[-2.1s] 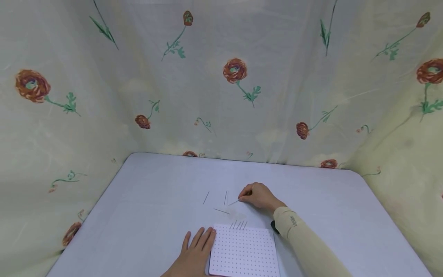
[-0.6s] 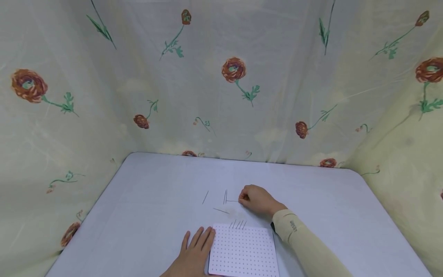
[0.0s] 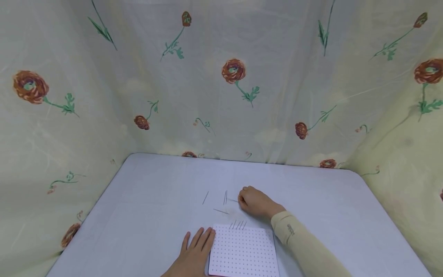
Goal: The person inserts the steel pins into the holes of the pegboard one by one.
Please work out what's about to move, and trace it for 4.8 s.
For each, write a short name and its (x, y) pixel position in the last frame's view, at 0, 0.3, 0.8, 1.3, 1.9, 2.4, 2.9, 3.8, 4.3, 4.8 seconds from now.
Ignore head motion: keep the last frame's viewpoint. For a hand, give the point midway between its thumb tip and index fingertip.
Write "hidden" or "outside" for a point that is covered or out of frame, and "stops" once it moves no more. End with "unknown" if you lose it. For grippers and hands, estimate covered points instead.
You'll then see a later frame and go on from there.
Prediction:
thin steel pin: (233, 200) (234, 196) (242, 192) (246, 193) (249, 199) (252, 205) (252, 216) (248, 224) stops
right hand: (244, 198) (244, 195) (249, 187) (253, 186) (256, 190) (260, 194) (260, 205) (256, 215) (254, 216) (253, 218)

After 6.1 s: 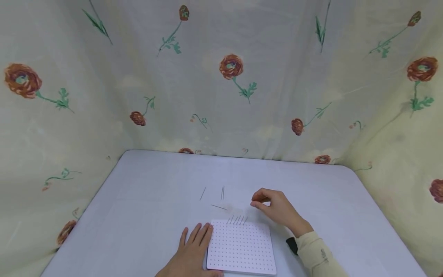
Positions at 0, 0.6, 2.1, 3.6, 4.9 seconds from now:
thin steel pin: (224, 192) (224, 192) (219, 190) (219, 190) (239, 186)
right hand: (254, 199) (240, 187) (230, 189) (229, 184) (248, 177)

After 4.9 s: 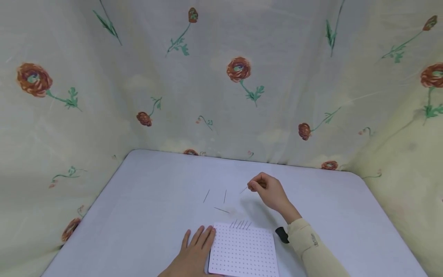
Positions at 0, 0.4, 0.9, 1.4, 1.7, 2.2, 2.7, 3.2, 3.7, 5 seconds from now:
thin steel pin: (244, 190) (253, 199) (258, 213) (255, 221) (252, 225) stops
right hand: (253, 181) (261, 189) (266, 202) (262, 210) (259, 213) (257, 216) (257, 217) (257, 217) (256, 219) (247, 192)

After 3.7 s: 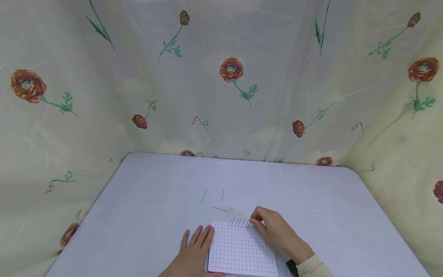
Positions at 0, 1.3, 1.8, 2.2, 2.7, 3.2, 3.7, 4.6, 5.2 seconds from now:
right hand: (253, 216) (244, 191) (238, 191) (233, 189) (227, 187) (228, 188) (229, 189) (232, 191) (233, 192)

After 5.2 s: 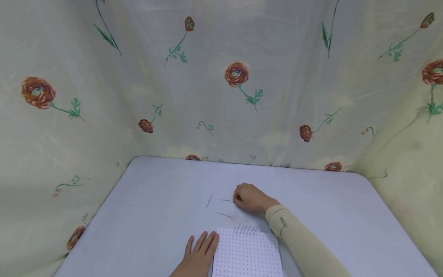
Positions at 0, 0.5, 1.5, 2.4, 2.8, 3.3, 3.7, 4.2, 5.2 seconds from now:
thin steel pin: (226, 200) (230, 193) (251, 195) (261, 219) (258, 230) stops
right hand: (238, 197) (241, 192) (260, 188) (269, 205) (265, 217) (262, 221) (261, 224) (264, 213) (244, 211)

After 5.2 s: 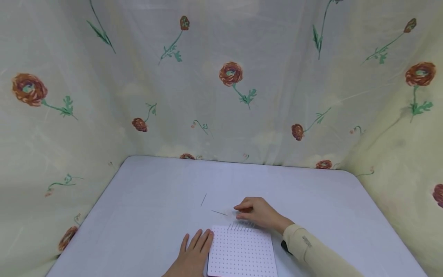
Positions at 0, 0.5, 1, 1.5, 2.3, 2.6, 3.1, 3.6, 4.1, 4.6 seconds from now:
thin steel pin: (219, 212) (219, 212) (219, 212) (219, 212) (220, 215) (221, 214) (230, 201) (253, 207) (258, 220) (257, 227)
right hand: (239, 208) (233, 210) (230, 210) (230, 210) (232, 210) (233, 209) (242, 198) (257, 193) (266, 207) (262, 217)

